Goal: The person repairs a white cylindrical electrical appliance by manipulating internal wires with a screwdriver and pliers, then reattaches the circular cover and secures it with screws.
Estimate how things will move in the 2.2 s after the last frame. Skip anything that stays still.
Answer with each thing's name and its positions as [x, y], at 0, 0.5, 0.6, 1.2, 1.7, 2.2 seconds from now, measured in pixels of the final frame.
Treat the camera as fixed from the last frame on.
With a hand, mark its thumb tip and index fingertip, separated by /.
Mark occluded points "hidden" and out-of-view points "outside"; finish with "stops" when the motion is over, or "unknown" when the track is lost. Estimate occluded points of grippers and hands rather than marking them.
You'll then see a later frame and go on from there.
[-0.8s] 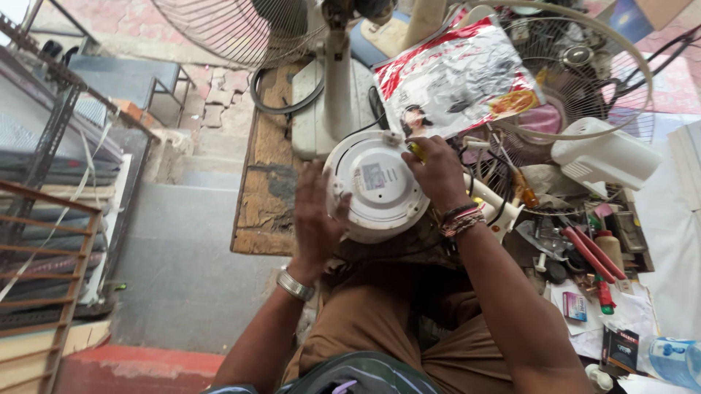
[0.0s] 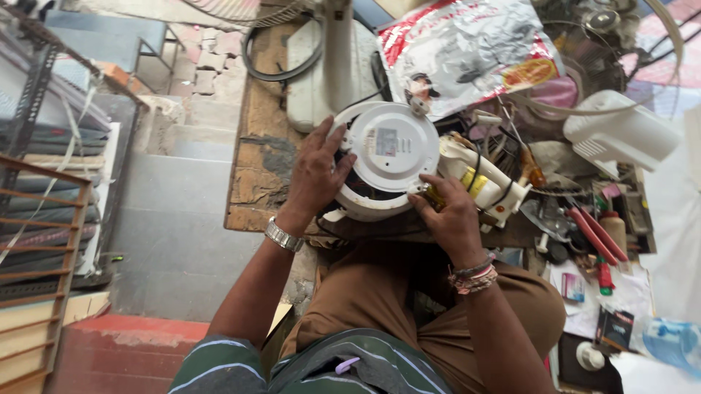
yellow-handled screwdriver: [433, 196] [451, 176] [447, 175] [438, 175] [447, 170] hidden
right hand: [413, 198]/[422, 176] [438, 177]/[457, 145] [432, 178]/[448, 148] [421, 178]/[440, 167] [435, 167]/[459, 159] [426, 187]/[429, 188]

